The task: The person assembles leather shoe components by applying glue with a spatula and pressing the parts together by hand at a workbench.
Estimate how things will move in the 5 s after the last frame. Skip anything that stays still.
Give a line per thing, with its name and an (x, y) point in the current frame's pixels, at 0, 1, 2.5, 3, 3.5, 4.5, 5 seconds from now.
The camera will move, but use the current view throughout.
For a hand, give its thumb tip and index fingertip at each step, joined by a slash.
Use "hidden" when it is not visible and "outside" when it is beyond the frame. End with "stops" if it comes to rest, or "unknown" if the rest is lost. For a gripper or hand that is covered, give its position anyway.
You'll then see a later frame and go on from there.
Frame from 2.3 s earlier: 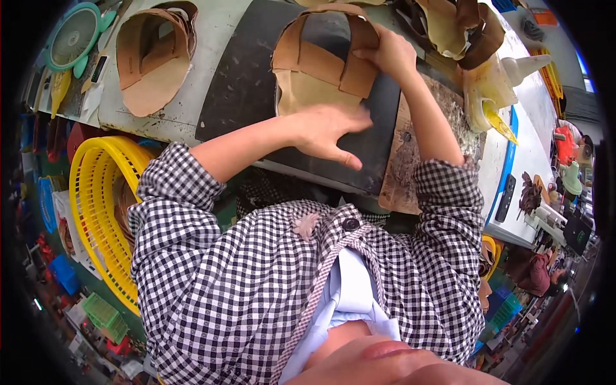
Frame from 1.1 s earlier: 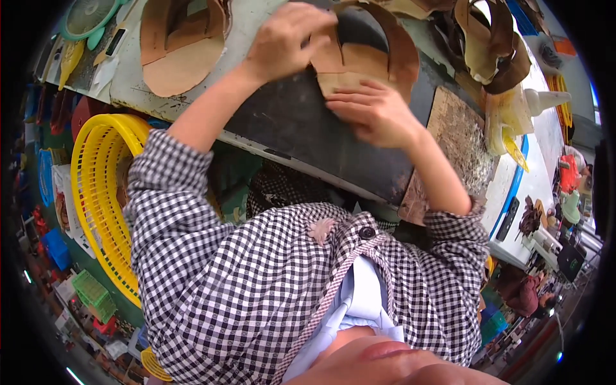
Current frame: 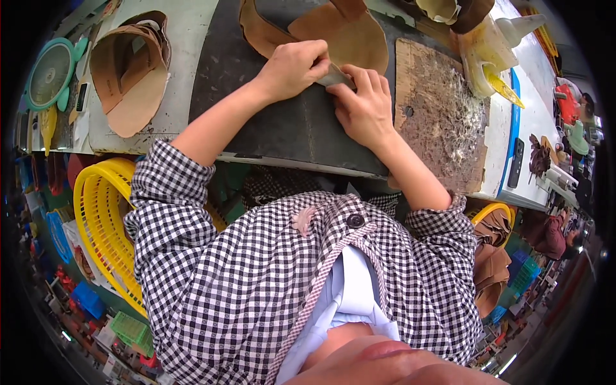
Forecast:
tan leather sandal upper: (327, 38) (326, 48) (96, 23) (96, 23) (96, 23) (96, 23) hidden
tan leather sandal upper: hidden hidden outside (271, 49) (298, 68) (277, 85) (162, 63)
left hand: (327, 62)/(320, 59) (311, 96)/(315, 81) outside (284, 132)/(295, 116) (333, 121)/(333, 66) (230, 24)/outside (106, 31)/(100, 16)
right hand: (339, 102)/(337, 91) (347, 120)/(337, 97) (310, 122)/(300, 114) (305, 38)/(332, 11) (351, 41)/(365, 30) (255, 151)/(240, 85) (376, 42)/(382, 24)

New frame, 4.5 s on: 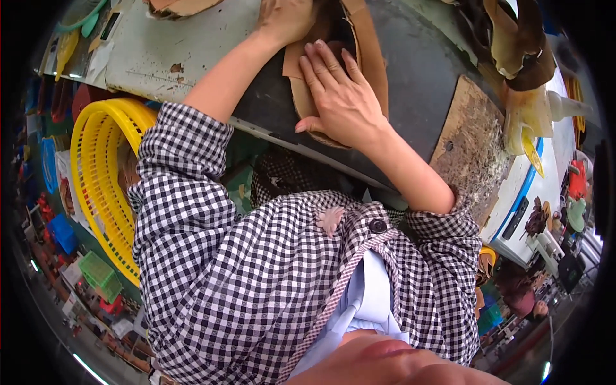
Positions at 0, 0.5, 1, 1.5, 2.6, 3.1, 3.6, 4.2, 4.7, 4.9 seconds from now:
tan leather sandal upper: (337, 72) (222, 7) outside outside outside hidden hidden hidden hidden hidden
tan leather sandal upper: outside outside (443, 20) (386, 48) (391, 52) (205, 1) outside outside stops
tan leather sandal upper: hidden hidden hidden hidden hidden outside outside (376, 63) (379, 64) (376, 60)
left hand: outside outside outside (404, 119)/(411, 67) outside outside unknown
right hand: (298, 131)/(305, 61) (450, 76)/(462, 63) (405, 74)/(406, 65) (417, 54)/(428, 47) (321, 144)/(326, 69) (376, 185)/(349, 139) (391, 135)/(382, 111) (421, 64)/(430, 59) (418, 64)/(430, 54) (422, 53)/(442, 36)

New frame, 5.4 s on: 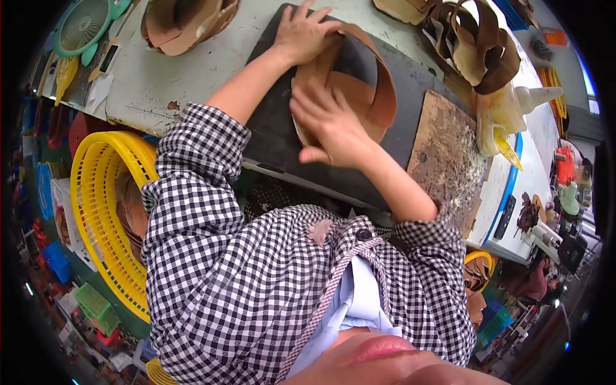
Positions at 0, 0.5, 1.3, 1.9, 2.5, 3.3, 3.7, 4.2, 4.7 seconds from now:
tan leather sandal upper: (345, 91) (203, 30) (208, 1) (208, 1) (208, 1) hidden hidden hidden hidden
tan leather sandal upper: (402, 9) (402, 9) outside (343, 108) (331, 122) (173, 50) (184, 23) (225, 35) (127, 234)
nested stack of tan leather uppers: (191, 23) (191, 23) (191, 23) (191, 23) (191, 23) (191, 23) (185, 15) (207, 38) (123, 253)
left hand: (325, 33)/(335, 21) (161, 19)/(155, 14) outside (378, 146)/(379, 108) (346, 75)/(351, 46) (105, 19)/(106, 20) (167, 13)/(137, 16) (165, 30)/(148, 27) (61, 258)/(45, 253)
right hand: (298, 169)/(297, 110) (334, 196)/(318, 164) (396, 23)/(395, 17) (389, 107)/(405, 98) (339, 111)/(348, 87) (323, 223)/(307, 192) (336, 178)/(327, 161) (342, 176)/(332, 164) (331, 175)/(321, 166)

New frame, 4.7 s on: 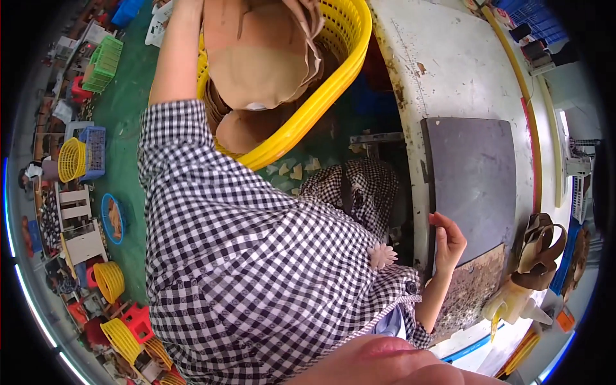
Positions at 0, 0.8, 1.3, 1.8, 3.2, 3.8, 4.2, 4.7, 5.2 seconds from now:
nested stack of tan leather uppers: (262, 53) (238, 85) hidden hidden hidden hidden hidden hidden hidden
tan leather sandal upper: hidden hidden (554, 262) (513, 196) (512, 248) (496, 218) (452, 87) (509, 97) (509, 97)
tan leather sandal upper: hidden hidden hidden (523, 229) (517, 203) (517, 203) (515, 198) (500, 211) (495, 205)
left hand: outside (256, 31)/(276, 24) (513, 266)/(525, 262) (477, 185)/(477, 196) (492, 238)/(499, 236) (499, 162)/(511, 161) (464, 63)/(468, 45) (452, 235)/(480, 234) (457, 256)/(472, 250)
right hand: (438, 226)/(437, 215) (469, 249)/(474, 240) (474, 287)/(479, 281) (487, 248)/(504, 244) (495, 234)/(506, 237) (394, 249)/(415, 210) (479, 218)/(500, 207) (487, 255)/(491, 260) (500, 215)/(505, 216)

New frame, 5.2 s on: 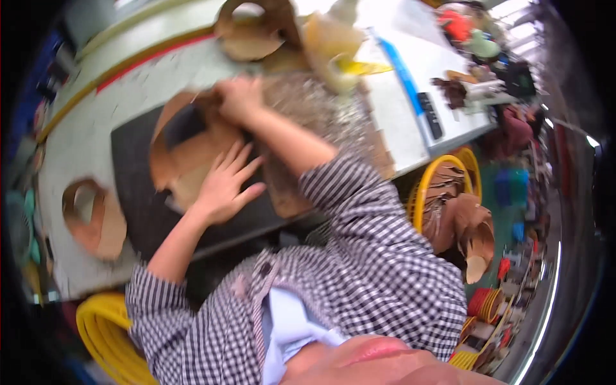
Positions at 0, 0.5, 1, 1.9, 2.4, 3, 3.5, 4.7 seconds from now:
tan leather sandal upper: (197, 149) (197, 165) (165, 184) (90, 199) (90, 199) (90, 199) hidden hidden
tan leather sandal upper: (250, 29) (250, 29) (250, 29) (191, 160) (201, 153) (191, 153) (96, 208) (94, 207)
tan leather sandal upper: (287, 24) (287, 24) (287, 24) (287, 24) (287, 24) (287, 24) (265, 23) (198, 173)
left hand: (261, 189)/(257, 155) (157, 131)/(146, 115) (108, 171)/(103, 153) (227, 175)/(210, 143) (262, 210)/(247, 168) (152, 132)/(140, 117) (76, 214)/(66, 217) (250, 199)/(234, 162)
right hand: (221, 104)/(222, 96) (197, 230)/(169, 180) (247, 199)/(225, 184) (207, 135)/(210, 111) (208, 117)/(220, 105) (198, 246)/(163, 206) (261, 55)/(274, 32) (209, 129)/(218, 115)

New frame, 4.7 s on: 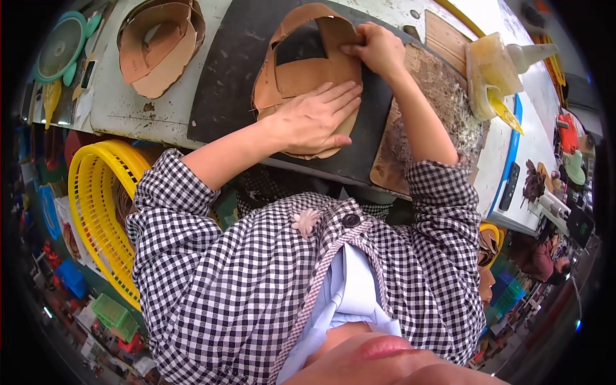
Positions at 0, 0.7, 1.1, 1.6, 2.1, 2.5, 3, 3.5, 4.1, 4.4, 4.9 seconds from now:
tan leather sandal upper: (308, 82) (303, 83) (297, 83) (174, 40) (171, 140) (181, 202) hidden hidden hidden hidden hidden
bundle of brown leather uppers: (462, 310) (462, 310) (462, 310) (462, 310) (462, 310) (462, 310) (462, 310) (462, 310) (449, 315) (515, 301) outside
left hand: (347, 142)/(355, 97) (271, 29)/outside (255, 28)/(259, 2) (164, 27)/(126, 21) unknown
right hand: (343, 50)/(360, 44) (266, 141)/(273, 72) (296, 215)/(269, 160) (312, 180)/(301, 156) (348, 142)/(338, 130) (332, 159)/(323, 149) (315, 165)/(315, 145) (417, 200)/(425, 192) (449, 282)/(446, 293) (500, 245)/(500, 261) (203, 75)/(208, 54)

